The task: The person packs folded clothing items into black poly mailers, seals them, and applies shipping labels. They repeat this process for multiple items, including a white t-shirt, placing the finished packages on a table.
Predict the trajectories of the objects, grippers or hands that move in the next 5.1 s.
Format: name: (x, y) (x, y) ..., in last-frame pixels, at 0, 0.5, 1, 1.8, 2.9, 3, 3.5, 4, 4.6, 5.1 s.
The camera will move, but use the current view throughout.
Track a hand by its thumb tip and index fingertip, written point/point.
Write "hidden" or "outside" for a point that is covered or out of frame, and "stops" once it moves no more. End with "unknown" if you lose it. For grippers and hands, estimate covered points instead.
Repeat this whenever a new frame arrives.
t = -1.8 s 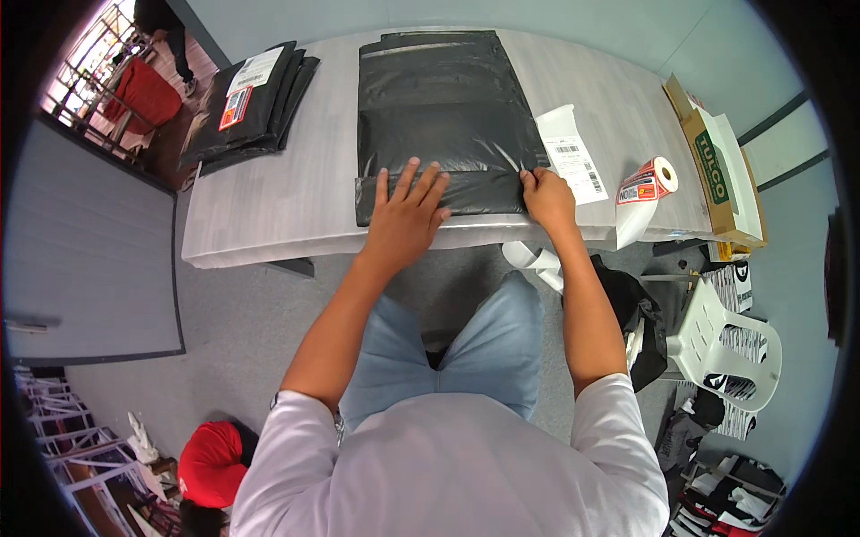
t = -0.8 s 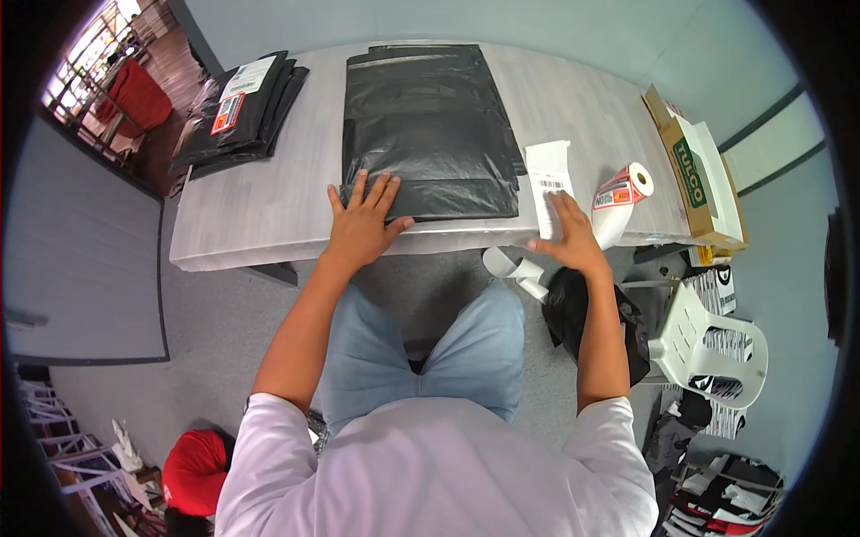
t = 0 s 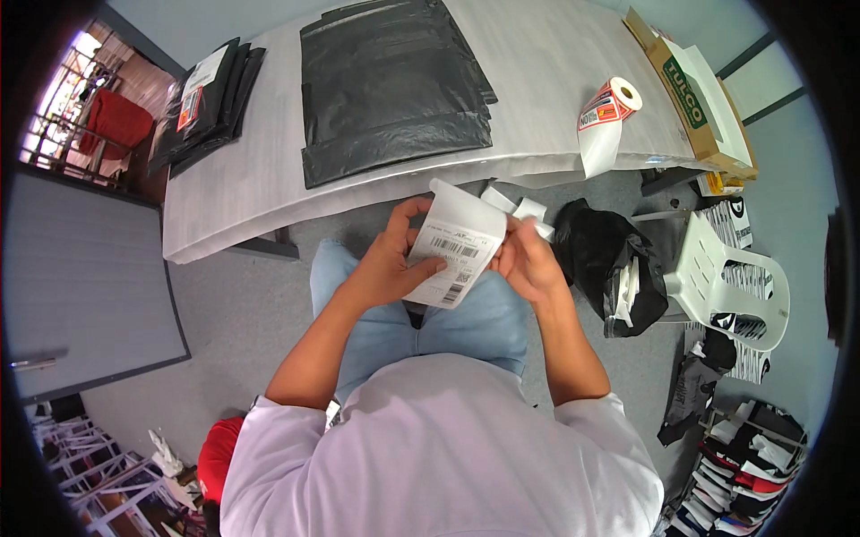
white shipping label: (453, 252) (457, 251) (560, 353) (476, 126) (429, 118) (428, 118) (425, 125) (435, 113) (421, 115) (421, 115)
white label backing paper: (465, 208) (467, 215) (603, 257) hidden hidden hidden hidden hidden hidden hidden
left hand: (438, 265)/(428, 199) (428, 252)/(438, 241) (502, 359)/(504, 365) (361, 159)/(335, 132) (316, 137)/(307, 123) (318, 131)/(310, 118) (403, 139)/(387, 104) (408, 109)/(398, 88) (608, 153)/(600, 134) (596, 139)/(591, 133)
right hand: (518, 220)/(481, 215) (484, 222)/(487, 217) (620, 259)/(620, 258) (514, 123)/(512, 112) (456, 105)/(480, 87) (456, 102)/(479, 79) unknown

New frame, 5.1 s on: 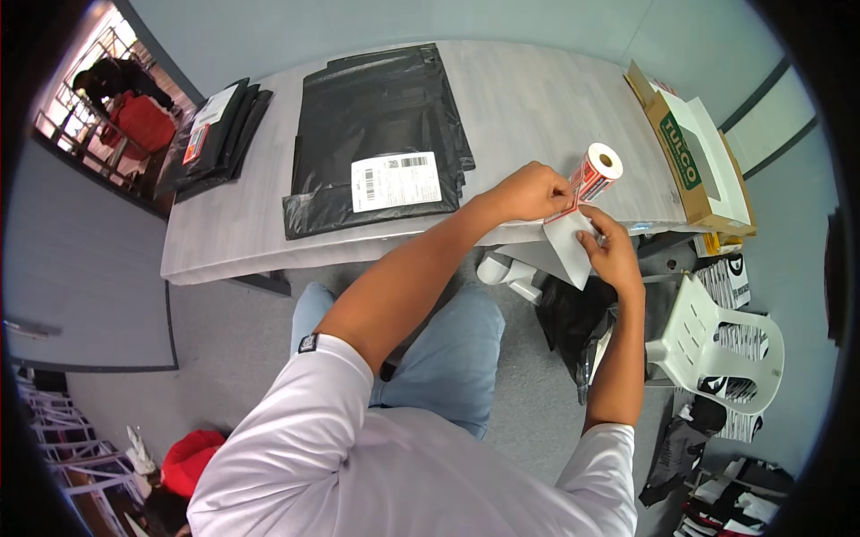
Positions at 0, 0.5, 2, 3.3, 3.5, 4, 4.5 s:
red warning sticker: (564, 212) (579, 214) (348, 227) (351, 188) stops
left hand: (570, 208)/(566, 201) (577, 221)/(577, 210) (330, 229)/(331, 224) (372, 201)/(361, 174) (374, 207)/(350, 172) (347, 192)/(321, 161) (324, 190)/(307, 189)
right hand: (583, 235)/(580, 208) (580, 236)/(579, 211) (369, 222)/(370, 213) (378, 190)/(390, 155) (380, 200)/(398, 157) (411, 196)/(431, 153) (426, 227)/(451, 189)

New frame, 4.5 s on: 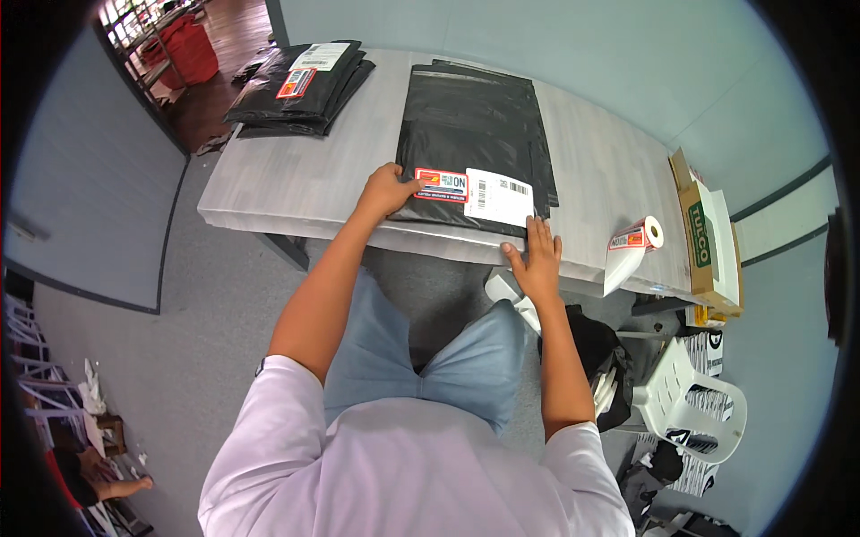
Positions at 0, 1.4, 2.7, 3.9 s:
black poly mailer: (470, 175) (358, 201) (360, 214) (452, 169)
white shipping label: (499, 199) (399, 274) (401, 292) (487, 211)
red warning sticker: (441, 185) (329, 272) (318, 267) (394, 205)
left hand: (423, 182)/(398, 173) (276, 256)/(293, 224) (277, 252)/(285, 215) (365, 193)/(367, 163)
right hand: (506, 244)/(532, 218) (475, 332)/(487, 326) (447, 353)/(453, 321) (527, 232)/(533, 225)

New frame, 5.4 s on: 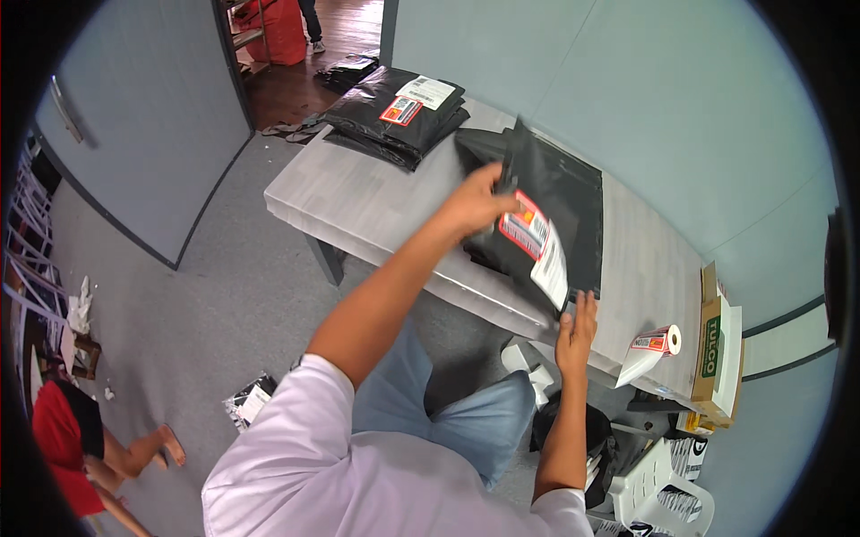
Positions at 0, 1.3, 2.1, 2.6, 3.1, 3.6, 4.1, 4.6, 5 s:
black poly mailer: (527, 222) (450, 262) (429, 109) hidden hidden hidden (413, 106) stops
white shipping label: (550, 268) (476, 315) (435, 88) hidden hidden hidden hidden (467, 101) (467, 101)
red warning sticker: (523, 224) (431, 280) (412, 104) hidden hidden hidden hidden (404, 106) (404, 106)
black shirt in clear plastic bag: hidden hidden (264, 411) (264, 411) (261, 413) (263, 419) (249, 397) (502, 360) (532, 378)
white shipping label: hidden hidden (254, 408) (254, 408) (256, 402) (260, 409) (223, 416) (402, 227) (457, 237)
left hand: (523, 207)/(525, 180) (403, 262)/(409, 250) (381, 101)/(381, 105) (287, 367)/(281, 370) (263, 407)/(252, 386) (261, 403)/(261, 398) (219, 418)/(208, 400) (380, 199)/(376, 184) (469, 258)/(475, 237)
right hand: (564, 314)/(583, 293) (560, 285)/(565, 268) (579, 295)/(589, 281) (521, 367)/(532, 349) (457, 355)/(463, 341) (459, 362)/(463, 350) (399, 388)/(404, 361) (528, 394)/(531, 373) (543, 410)/(549, 396)

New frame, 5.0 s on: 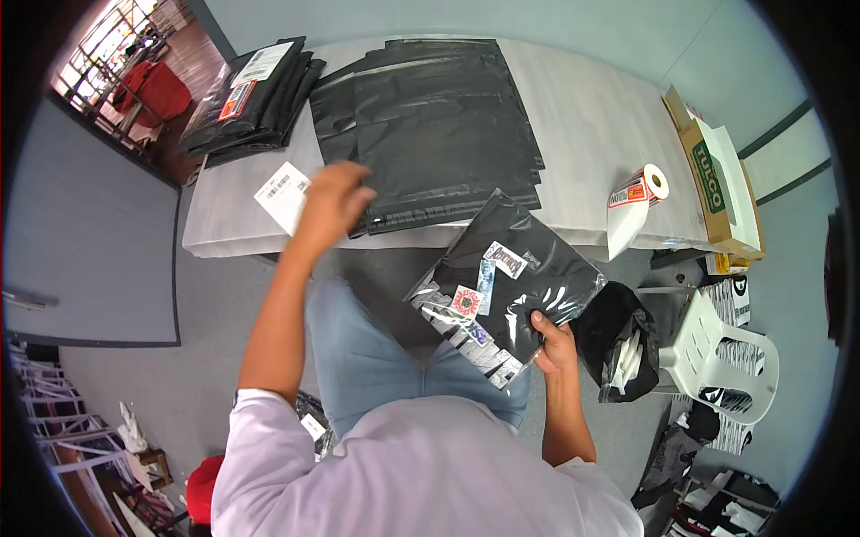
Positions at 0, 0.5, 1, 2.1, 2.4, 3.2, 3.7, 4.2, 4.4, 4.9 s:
black shirt in clear plastic bag: (505, 286) (469, 296) (472, 273) (428, 279) (433, 260) hidden hidden hidden hidden hidden
black poly mailer: (423, 134) (425, 131) (422, 149) (419, 162) (431, 184) (469, 61) (479, 36) (452, 163) stops
left hand: (368, 196)/(364, 172) (417, 186)/(418, 179) (387, 247)/(376, 235) (344, 254)/(359, 258) (335, 240)/(352, 240) unknown
right hand: (533, 316)/(535, 297) (531, 309)/(515, 287) (533, 270)/(514, 256) (513, 270)/(503, 267) (543, 272)/(534, 257) unknown

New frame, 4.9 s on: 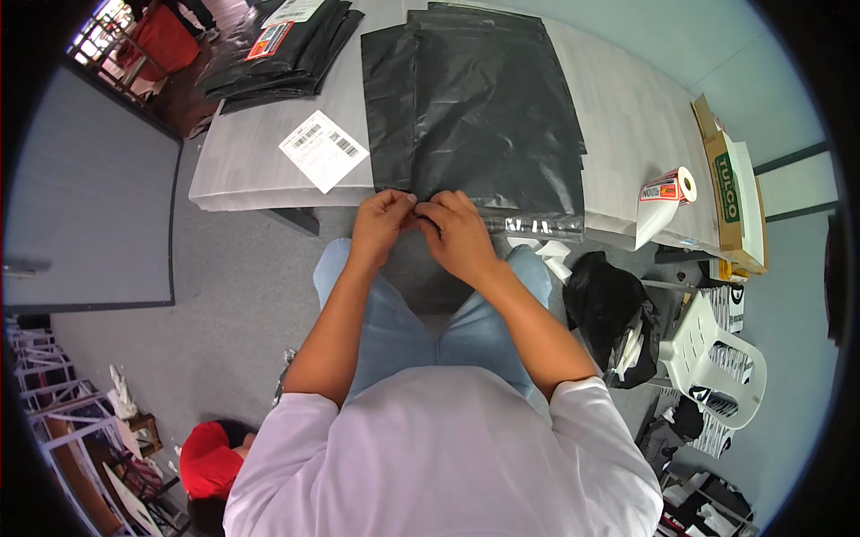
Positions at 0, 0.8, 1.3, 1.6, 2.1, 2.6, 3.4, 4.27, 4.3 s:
black poly mailer: (494, 134) (465, 141) (490, 148) (505, 142) (500, 138) (503, 125) stops
left hand: (412, 195)/(414, 205) (369, 197)/(369, 200) (381, 207)/(393, 197) (388, 206)/(399, 197) (401, 219)/(404, 201) (408, 190)/(414, 176) (411, 182)/(400, 169) (409, 159)/(400, 156) (413, 155)/(404, 151)
right hand: (426, 222)/(420, 210) (632, 382)/(634, 382) (606, 330)/(614, 326) (550, 249)/(560, 221) (574, 243)/(586, 228) (589, 218)/(599, 211) (570, 201)/(581, 175) (573, 173)/(588, 165) (575, 166)/(590, 156)

